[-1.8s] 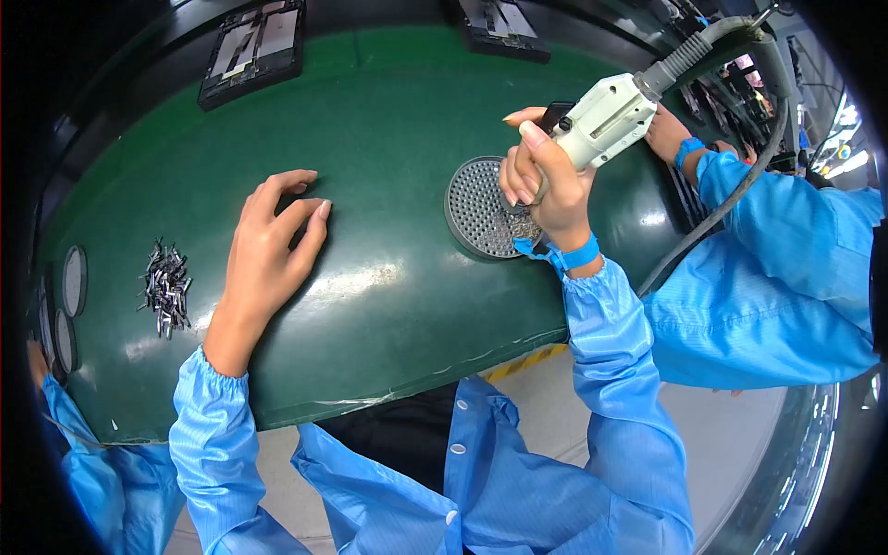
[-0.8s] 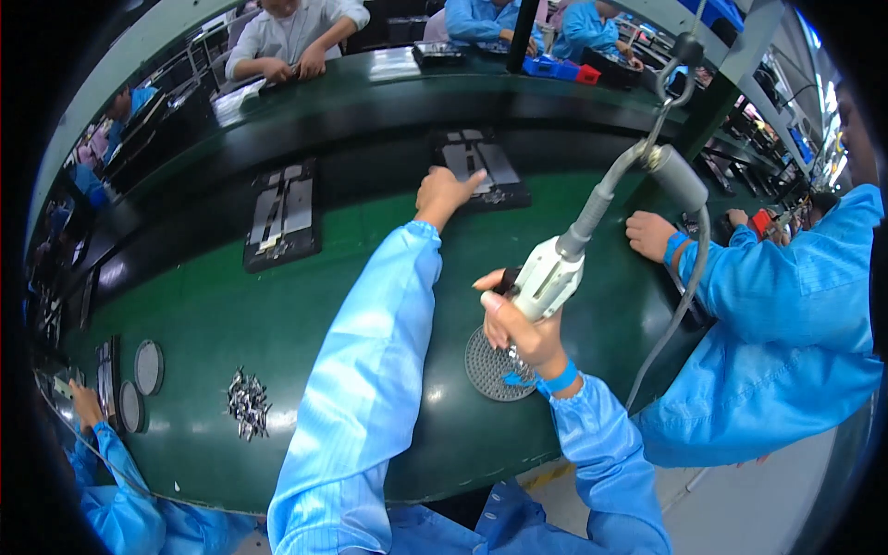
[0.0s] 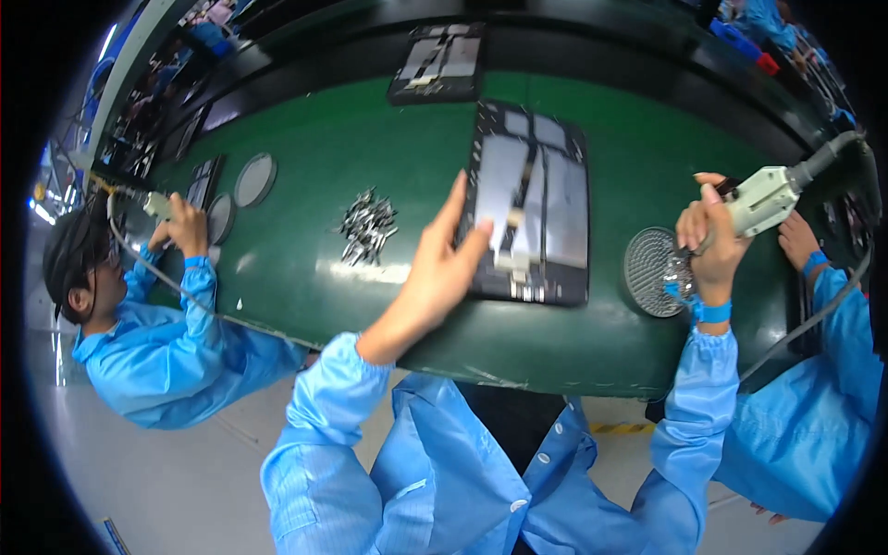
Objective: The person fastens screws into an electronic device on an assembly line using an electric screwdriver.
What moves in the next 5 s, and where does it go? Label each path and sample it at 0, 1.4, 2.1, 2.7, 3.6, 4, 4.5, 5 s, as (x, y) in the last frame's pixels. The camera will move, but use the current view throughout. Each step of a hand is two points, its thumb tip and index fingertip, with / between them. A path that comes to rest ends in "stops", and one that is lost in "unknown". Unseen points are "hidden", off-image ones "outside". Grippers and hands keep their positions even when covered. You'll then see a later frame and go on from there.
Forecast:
open black tablet with silver panel: (527, 201) (531, 297) stops
small black and silver metal part: hidden hidden (332, 203) (370, 193) (489, 194) stops
left hand: (495, 222)/(470, 173) (352, 251)/(346, 245) (326, 213)/(327, 202) (368, 207)/(369, 191) (480, 202)/(483, 187) (481, 191)/(486, 184) stops

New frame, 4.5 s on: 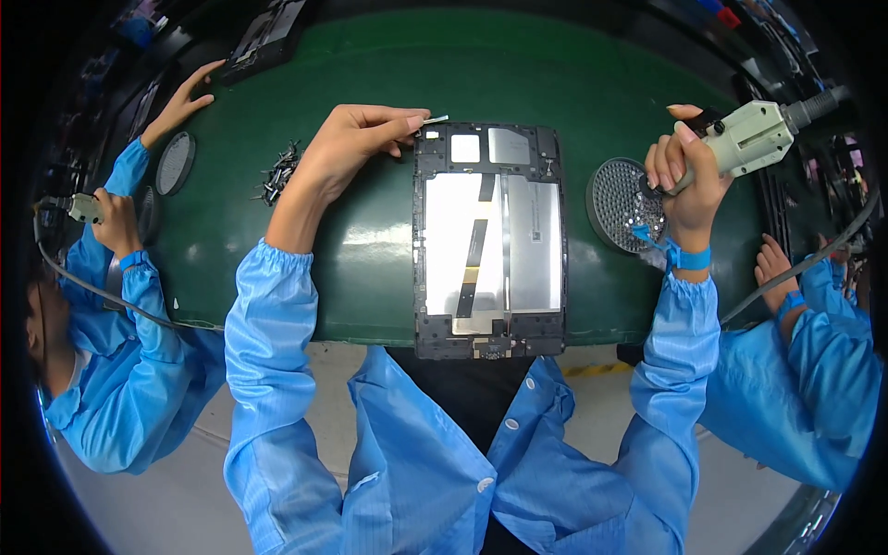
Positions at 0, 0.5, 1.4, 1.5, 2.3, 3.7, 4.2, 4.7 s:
white corded electric screwdriver: (748, 139) (745, 135) (727, 168) (726, 170) (705, 162) (702, 129) (587, 156) (564, 80)
small black and silver metal part: (434, 119) (431, 121) (526, 209) (527, 207) (528, 212) hidden hidden hidden
left hand: (418, 121)/(424, 118) (422, 126)/(426, 121) (512, 215)/(524, 204) (513, 214)/(527, 205) (519, 213)/(528, 205) (518, 213)/(522, 211) (505, 207)/(512, 204) (493, 197)/(499, 188)
right hand: (686, 129)/(671, 107) (683, 126)/(668, 104) (600, 132)/(547, 119) (598, 136)/(551, 123) (594, 131)/(559, 123) (529, 122)/(504, 106) (496, 137)/(497, 118) (477, 154)/(475, 126)

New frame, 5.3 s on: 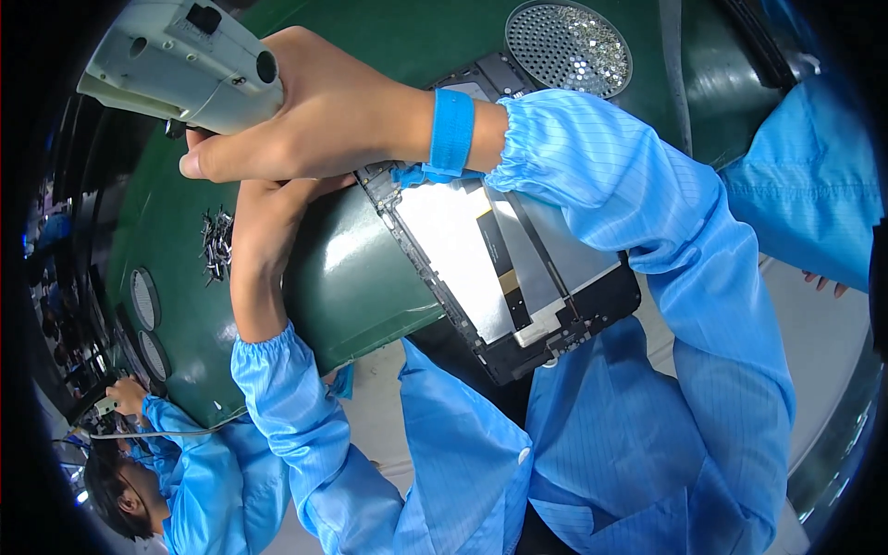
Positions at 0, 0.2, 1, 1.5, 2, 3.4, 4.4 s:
white corded electric screwdriver: (187, 67) (187, 70) (227, 58) (232, 65) (237, 73) (228, 97) (217, 92)
left hand: (330, 158)/(332, 139) (330, 159)/(330, 134) (330, 160)/(336, 145) (329, 162)/(337, 159) (335, 164)/(340, 162) (332, 166)/(344, 161) (331, 165)/(335, 140)
right hand: (202, 183)/(204, 152) (209, 185)/(204, 157) (196, 174)/(213, 154) (238, 32)/(230, 154) (263, 5)/(195, 86) outside/(152, 88) (198, 186)/(210, 164)

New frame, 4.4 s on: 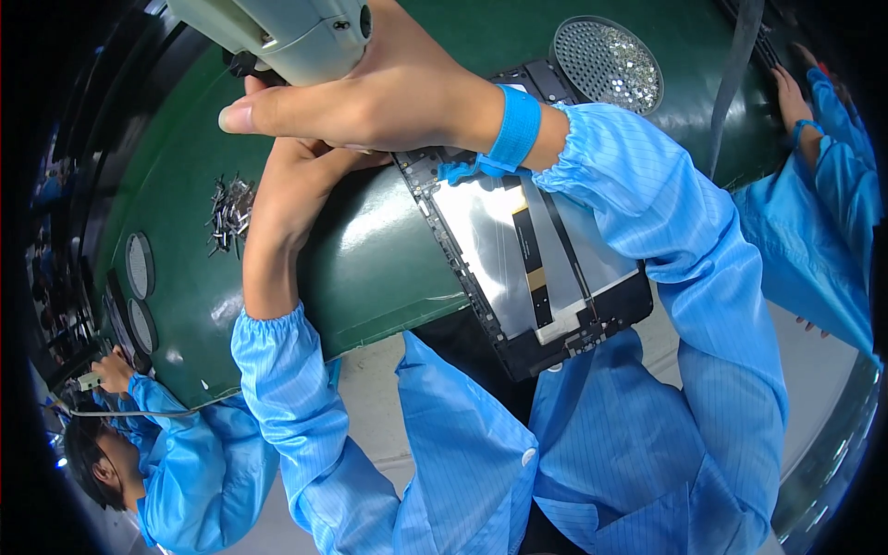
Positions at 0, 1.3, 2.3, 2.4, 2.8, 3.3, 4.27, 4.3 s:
white corded electric screwdriver: (284, 28) outside (748, 18) (735, 18) (733, 16) (730, 12) hidden hidden
open black tablet with silver panel: (527, 230) (527, 235) outside (226, 50) stops
left hand: (372, 138)/(376, 114) (552, 370)/(513, 286) outside (384, 25)/outside (409, 80)/(408, 55) (408, 75)/(407, 55) (569, 134)/(567, 124) (569, 134)/(566, 123)
right hand: (239, 131)/(253, 110) (240, 96)/(289, 98) (677, 7)/(657, 4) (666, 18)/(644, 17) unknown

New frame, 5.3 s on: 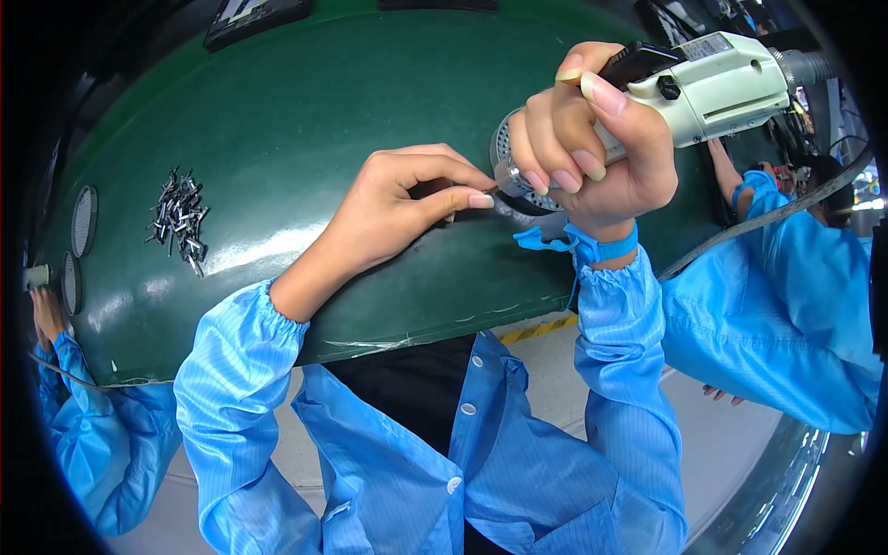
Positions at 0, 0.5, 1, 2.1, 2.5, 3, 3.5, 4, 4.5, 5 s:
white corded electric screwdriver: (708, 89) (689, 67) (681, 58) (663, 70) (669, 80) (669, 79) (663, 75) (670, 76) (674, 75) outside
open black tablet with silver panel: (437, 4) (437, 4) (437, 4) outside (359, 257) (373, 250) stops
small black and silver metal part: hidden hidden hidden hidden hidden hidden (241, 135) (294, 136) (299, 140) (347, 185)
left hand: (480, 200)/(487, 190) (475, 193)/(481, 180) (465, 200)/(468, 177) outside/(325, 0) (306, 310)/(283, 294) (212, 259)/(201, 259) (210, 146)/(227, 133) (282, 144)/(290, 131) (288, 149)/(292, 139) (332, 193)/(344, 179)
right hand: (609, 87)/(557, 62) (587, 72)/(538, 51) (580, 68)/(523, 43) (573, 70)/(550, 49) (593, 71)/(559, 45) (584, 73)/(558, 50) (584, 77)/(557, 53) (585, 78)/(553, 54) (589, 76)/(560, 51) (379, 46)/(348, 47)

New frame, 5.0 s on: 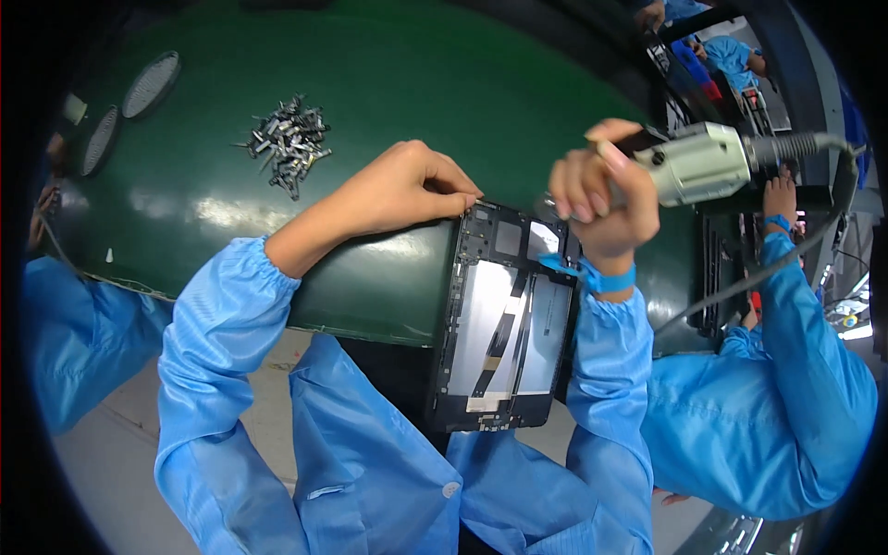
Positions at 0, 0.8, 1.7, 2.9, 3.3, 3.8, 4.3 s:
white corded electric screwdriver: (691, 165) (621, 134) (649, 158) (728, 190) (729, 242) (717, 245) (712, 245)
open black tablet with silver panel: (505, 319) (505, 319) (505, 319) (521, 299) (552, 86) (537, 18) (572, 39)
small black and silver metal part: (480, 200) (488, 200) (497, 207) hidden hidden hidden hidden
left hand: (470, 200)/(475, 193) (476, 198)/(482, 193) (488, 204)/(491, 197) (481, 409)/(490, 341) (500, 135)/(504, 88) (497, 34)/(500, 13) (501, 116)/(512, 97)
right hand: (617, 153)/(593, 134) (564, 127)/(531, 112) (584, 125)/(550, 156) (668, 156)/(643, 138) (692, 223)/(683, 213) (675, 236)/(669, 230) (667, 235)/(662, 227)

